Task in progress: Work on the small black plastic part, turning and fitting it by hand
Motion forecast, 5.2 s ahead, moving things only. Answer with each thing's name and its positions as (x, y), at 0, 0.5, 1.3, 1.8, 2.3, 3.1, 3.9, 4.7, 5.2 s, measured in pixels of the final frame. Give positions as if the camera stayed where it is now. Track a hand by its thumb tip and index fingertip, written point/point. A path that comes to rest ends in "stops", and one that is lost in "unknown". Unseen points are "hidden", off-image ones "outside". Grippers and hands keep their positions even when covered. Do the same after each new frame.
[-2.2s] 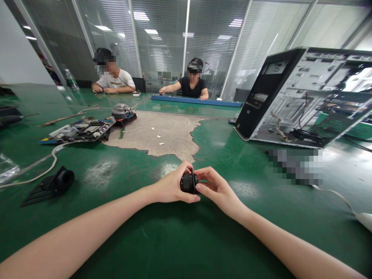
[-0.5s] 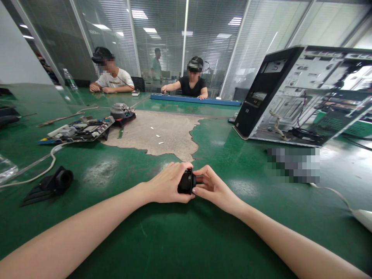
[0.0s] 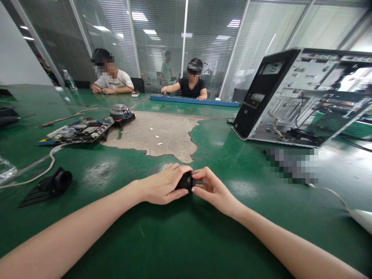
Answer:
left hand: (187, 192)/(196, 174) (193, 205)/(196, 174) (190, 199)/(194, 174) (189, 198)/(194, 174) (189, 197)/(193, 174) (190, 196)/(193, 173) (189, 196)/(192, 173) (191, 196)/(191, 172) (191, 200)/(194, 174)
right hand: (194, 189)/(196, 180) (195, 187)/(197, 182) (194, 183)/(196, 177) (195, 187)/(197, 180) (193, 195)/(195, 180) (194, 184)/(194, 177) (192, 187)/(191, 174) (193, 185)/(196, 176) (191, 192)/(196, 183)

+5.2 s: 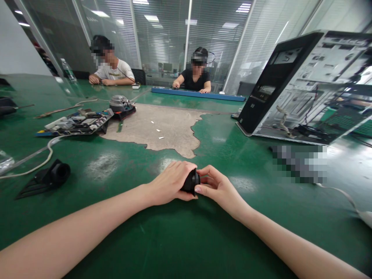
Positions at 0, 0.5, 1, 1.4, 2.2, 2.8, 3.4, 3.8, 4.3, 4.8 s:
right hand: (194, 189)/(199, 179) (197, 187)/(198, 179) (196, 182)/(197, 175) (197, 185)/(198, 177) (197, 182)/(198, 178) (198, 185)/(199, 177) (197, 183)/(201, 176) (197, 181)/(197, 174) (199, 180)/(201, 176) (198, 184)/(200, 175)

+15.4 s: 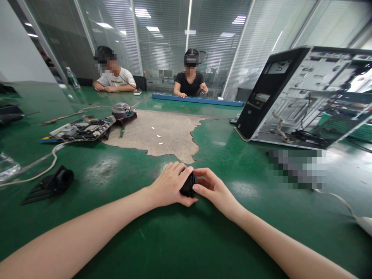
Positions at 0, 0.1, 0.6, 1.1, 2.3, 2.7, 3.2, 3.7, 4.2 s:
right hand: (193, 187)/(194, 176) (193, 188)/(195, 177) (194, 188)/(195, 177) (195, 189)/(198, 181) (195, 190)/(198, 182) (194, 198)/(199, 182) (193, 195)/(197, 181) (194, 191)/(196, 178) (195, 189)/(196, 178)

